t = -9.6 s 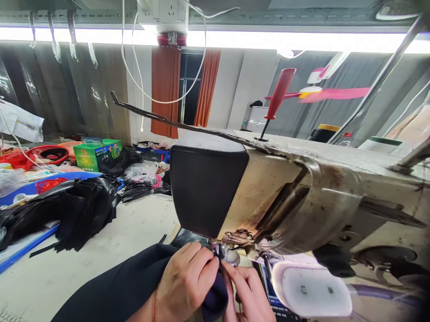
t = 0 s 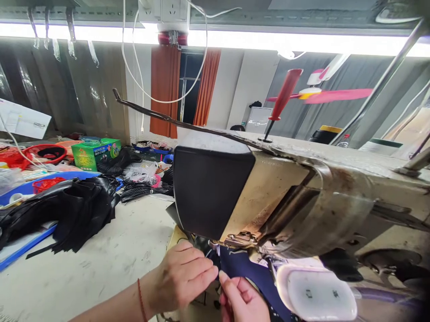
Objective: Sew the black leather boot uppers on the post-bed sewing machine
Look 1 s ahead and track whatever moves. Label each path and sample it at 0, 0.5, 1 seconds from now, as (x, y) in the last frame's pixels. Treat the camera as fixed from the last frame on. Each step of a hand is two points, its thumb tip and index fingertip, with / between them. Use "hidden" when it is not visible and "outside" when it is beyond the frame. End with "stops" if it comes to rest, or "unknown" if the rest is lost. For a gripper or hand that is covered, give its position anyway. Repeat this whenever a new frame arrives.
left hand: (213, 275)/(217, 270) (211, 267)/(217, 264) (213, 259)/(218, 258)
right hand: (221, 269)/(225, 297) (236, 285)/(225, 268) (230, 274)/(226, 254)

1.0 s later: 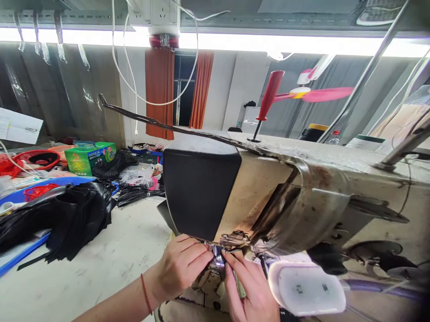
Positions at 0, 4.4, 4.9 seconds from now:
black leather boot upper: (218, 261) (173, 280) (170, 279)

